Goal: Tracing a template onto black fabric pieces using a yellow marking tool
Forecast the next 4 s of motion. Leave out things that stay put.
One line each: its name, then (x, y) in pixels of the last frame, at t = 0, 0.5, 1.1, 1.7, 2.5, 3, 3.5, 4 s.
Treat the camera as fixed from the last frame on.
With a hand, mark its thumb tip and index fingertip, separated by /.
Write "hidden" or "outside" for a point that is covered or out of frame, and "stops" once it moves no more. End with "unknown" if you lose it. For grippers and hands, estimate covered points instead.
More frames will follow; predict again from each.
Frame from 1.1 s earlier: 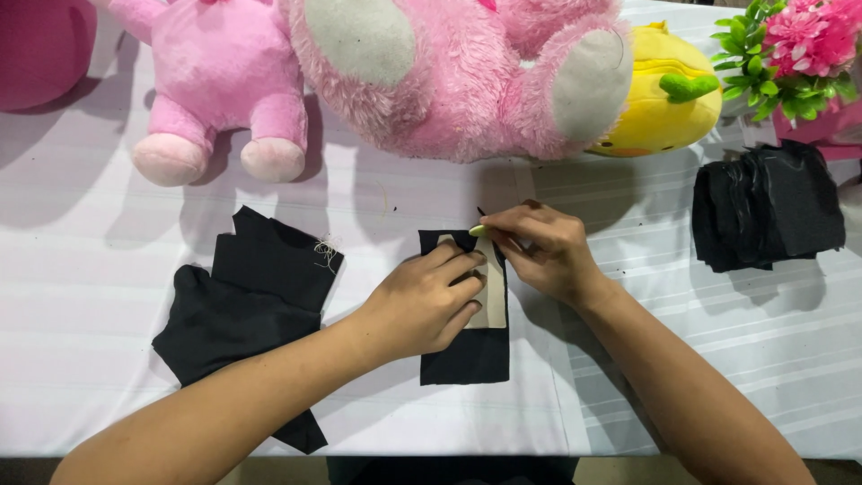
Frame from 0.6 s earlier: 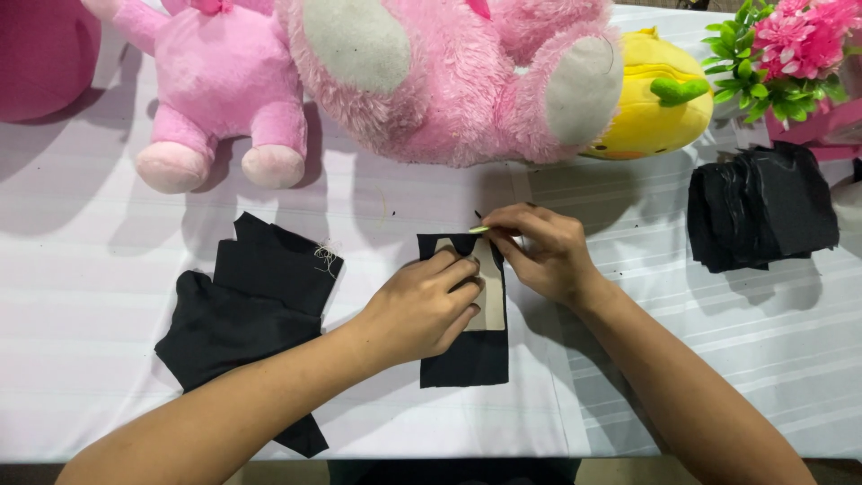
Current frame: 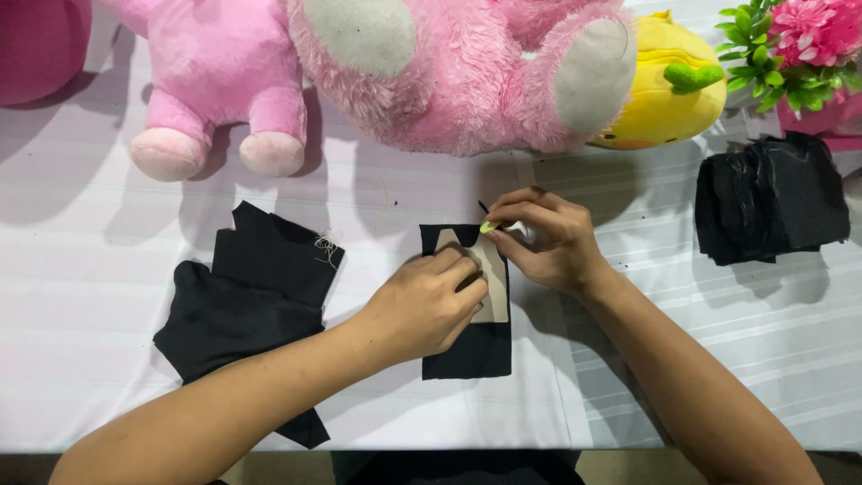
yellow tailor's chalk: (488, 228) (483, 239) (480, 242) (473, 240) (479, 227) stops
right hand: (485, 230)/(489, 218) (484, 242)/(476, 232) (480, 240)/(476, 234) (468, 241)/(458, 229) (464, 245)/(458, 235) (473, 238)/(475, 216) stops

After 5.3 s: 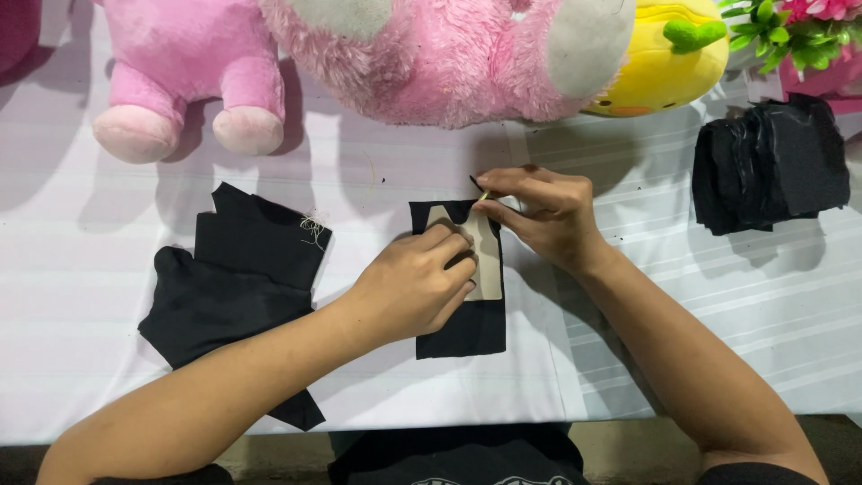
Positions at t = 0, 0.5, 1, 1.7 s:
yellow tailor's chalk: (483, 197) (469, 219) (463, 219) (490, 186)
left hand: (469, 277)/(468, 269) (465, 275)/(468, 269) (451, 268)/(464, 261) (455, 271)/(438, 241)
right hand: (474, 206)/(478, 185) (475, 215)/(468, 206) (483, 209)/(466, 211) (496, 185)/(492, 178)

